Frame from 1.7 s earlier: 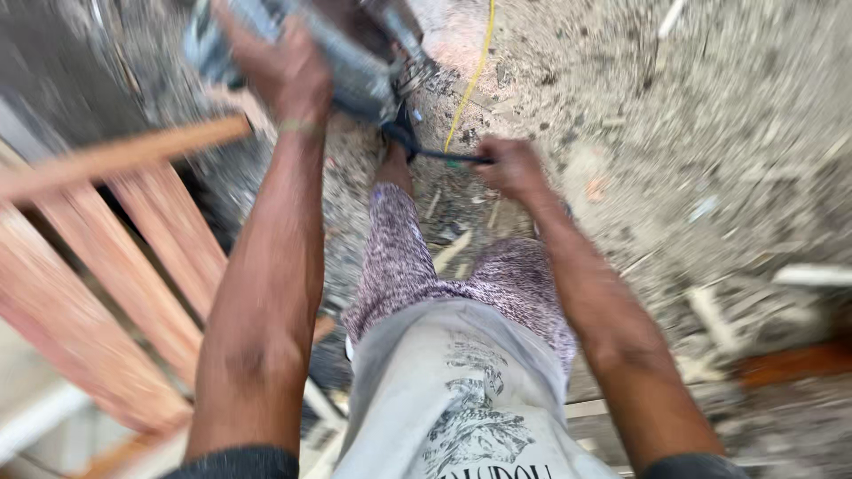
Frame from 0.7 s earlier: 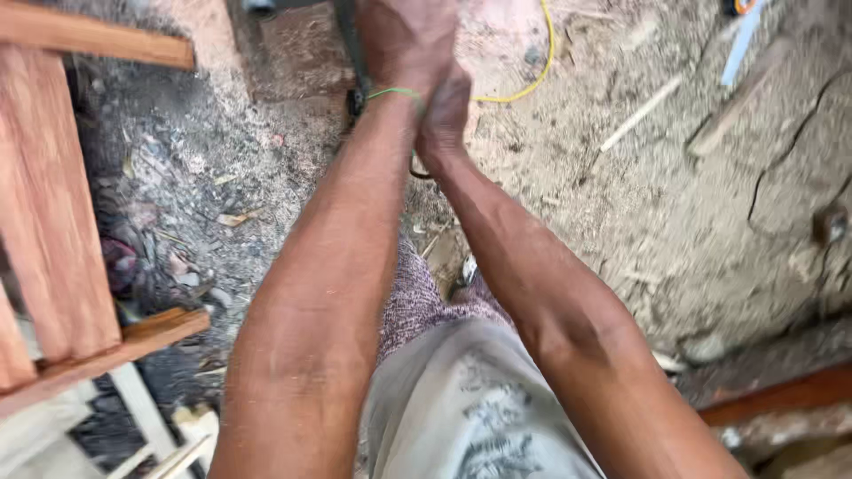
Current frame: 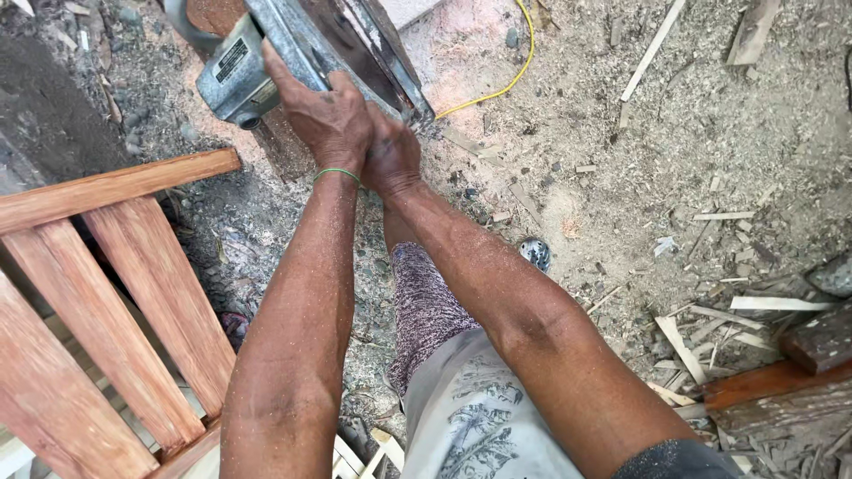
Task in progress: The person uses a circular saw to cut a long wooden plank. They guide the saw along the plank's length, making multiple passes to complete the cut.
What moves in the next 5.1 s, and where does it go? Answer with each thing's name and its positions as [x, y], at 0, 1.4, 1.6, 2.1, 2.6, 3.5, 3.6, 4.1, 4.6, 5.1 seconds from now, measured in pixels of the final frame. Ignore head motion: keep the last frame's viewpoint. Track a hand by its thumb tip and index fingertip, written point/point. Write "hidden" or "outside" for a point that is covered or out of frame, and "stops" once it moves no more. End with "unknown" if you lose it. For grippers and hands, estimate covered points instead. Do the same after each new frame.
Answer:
grey metal circular saw: [317, 47] outside outside outside outside outside outside outside outside outside
left hand: [331, 84]/[261, 39] [315, 40]/outside [313, 41]/outside [321, 47]/outside [325, 48]/outside [322, 41]/outside [322, 40]/outside [326, 31]/outside [335, 21]/outside [335, 15]/outside
right hand: [339, 126]/[361, 122] [336, 109]/[353, 88] [325, 107]/[343, 80] [321, 112]/[339, 78] [320, 115]/[341, 79] [322, 116]/[339, 77] [322, 118]/[339, 76] [323, 111]/[342, 70] [328, 101]/[345, 70] [329, 97]/[347, 67]

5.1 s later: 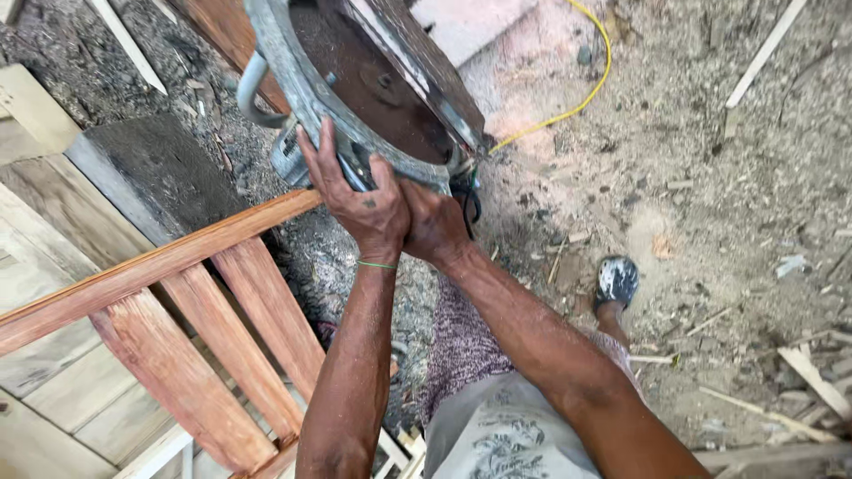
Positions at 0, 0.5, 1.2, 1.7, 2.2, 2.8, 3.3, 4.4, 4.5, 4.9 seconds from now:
grey metal circular saw: [355, 93] [330, 61] [316, 56] [296, 68] [284, 29] [295, 55] [287, 50] stops
left hand: [373, 166]/[325, 125] [371, 156]/[316, 113] [364, 150]/[302, 117] [349, 147]/[278, 121] [348, 142]/[269, 119] [356, 138]/[277, 115] [355, 134]/[271, 109] [350, 142]/[276, 113] stops
right hand: [379, 221]/[393, 190] [396, 226]/[402, 195] [389, 219]/[401, 196] [391, 226]/[389, 191] [386, 208]/[389, 189] [398, 196]/[400, 174] [394, 196]/[396, 179] [386, 197]/[388, 157] stops

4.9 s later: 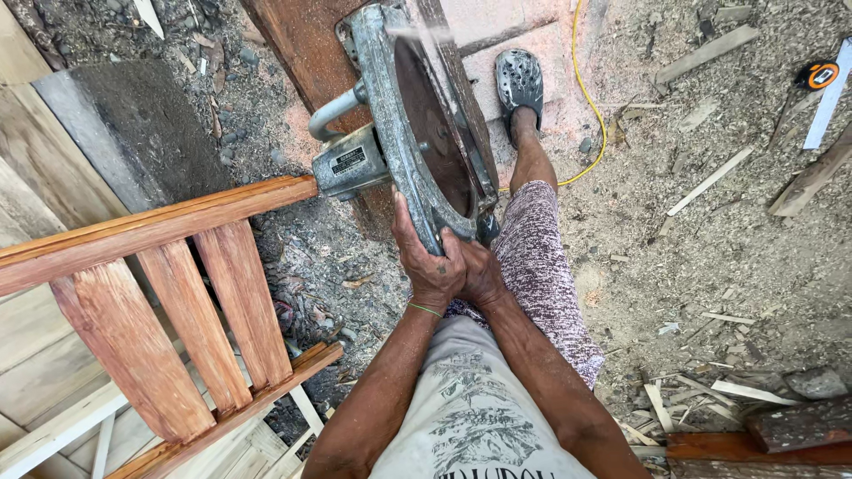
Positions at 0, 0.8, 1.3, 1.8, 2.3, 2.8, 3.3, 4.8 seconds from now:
grey metal circular saw: [403, 130] [425, 102] [407, 111] [414, 125] [417, 117] [444, 158] [435, 164] [439, 141]
left hand: [443, 232]/[396, 195] [450, 216]/[398, 178] [381, 138]/[344, 89] [366, 101]/[353, 86] [376, 97]/[376, 64] unknown
right hand: [433, 266]/[445, 233] [438, 265]/[451, 241] [450, 275]/[449, 247] [454, 288]/[453, 252] [448, 280]/[453, 244] [463, 238]/[476, 222] [474, 246]/[482, 242] [480, 243]/[484, 233]

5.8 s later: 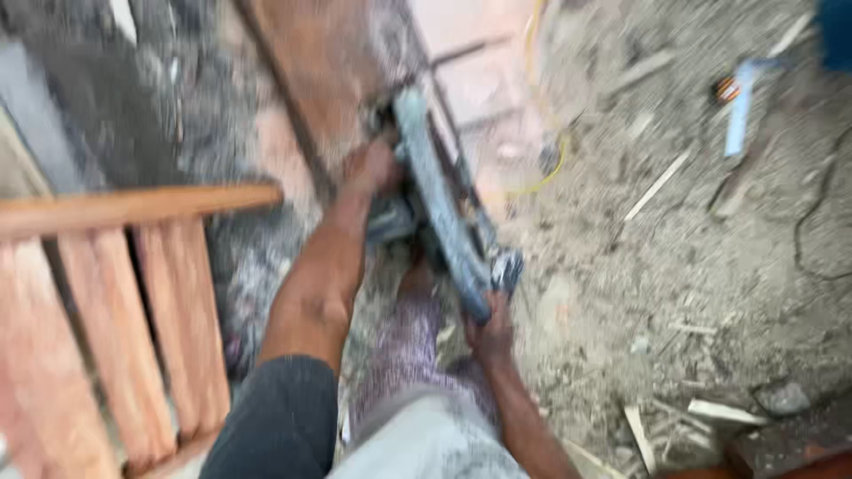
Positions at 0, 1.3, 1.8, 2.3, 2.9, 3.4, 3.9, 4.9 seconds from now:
grey metal circular saw: [429, 197] [443, 213] [447, 211] [454, 204] [438, 195] [442, 195] [437, 181] [437, 183]
left hand: [390, 192]/[391, 161] [403, 184]/[400, 151] [398, 179]/[400, 153] [404, 169]/[409, 144] [471, 251]/[433, 228] [464, 249]/[428, 224] [464, 236]/[425, 209] [459, 230]/[420, 201]
right hand: [471, 329]/[488, 311] [463, 323]/[478, 311] [473, 318]/[487, 305] [482, 304]/[494, 296] [459, 294]/[477, 284] [460, 289]/[477, 274] [455, 273]/[470, 261] [450, 283]/[467, 266]

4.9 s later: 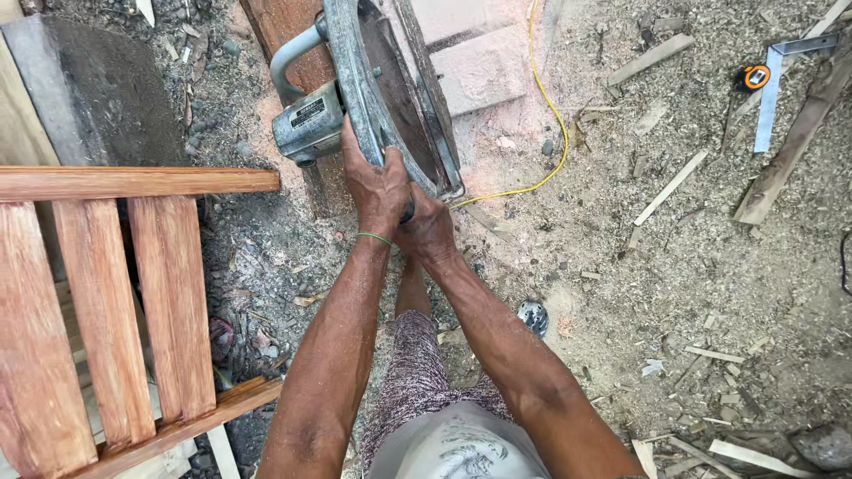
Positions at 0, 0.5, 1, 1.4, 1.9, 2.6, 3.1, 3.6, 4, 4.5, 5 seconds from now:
grey metal circular saw: [369, 93] [370, 97] [373, 92] [371, 88] [355, 75] [339, 36] [334, 47] [332, 42] [335, 38] [338, 43] [349, 44]
left hand: [389, 153]/[346, 111] [387, 151]/[343, 112] [392, 149]/[348, 109] [390, 146]/[347, 106] [369, 143]/[326, 104] [358, 122]/[311, 84] [358, 126]/[314, 91] [359, 120]/[313, 82] [363, 120]/[316, 81] [369, 124]/[321, 86] [392, 110]/[344, 77]
right hand: [379, 214]/[401, 199] [381, 216]/[399, 196] [380, 214]/[401, 196] [383, 211]/[400, 192] [377, 207]/[390, 194] [377, 225]/[382, 193] [373, 217]/[380, 187] [373, 212]/[377, 184] [374, 213]/[377, 185] [385, 212]/[387, 184] [405, 200]/[410, 187]

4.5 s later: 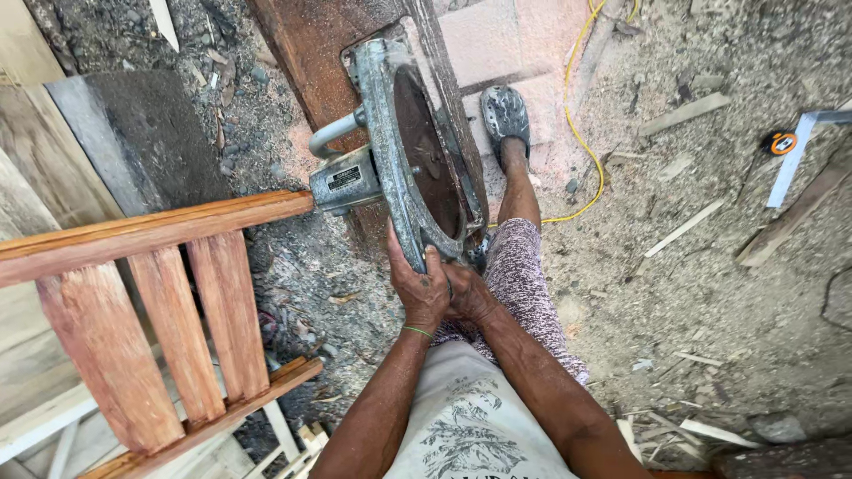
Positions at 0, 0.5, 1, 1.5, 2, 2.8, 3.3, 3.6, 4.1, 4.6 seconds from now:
grey metal circular saw: [399, 150] [409, 149] [413, 122] [419, 125] [407, 115] [409, 102] [410, 102] [417, 103] [422, 105] [416, 102]
left hand: [428, 251]/[388, 218] [451, 245]/[411, 211] [452, 222]/[413, 187] [453, 215]/[417, 177] [452, 200]/[413, 168] [447, 197]/[406, 163] stops
right hand: [428, 299]/[431, 273] [447, 290]/[451, 275] [483, 270]/[470, 271] [470, 263]/[463, 269] [450, 253]/[447, 241] [439, 257]/[443, 243] [440, 260]/[444, 243] [440, 258]/[442, 237] [443, 267]/[442, 237] [444, 264]/[442, 236]

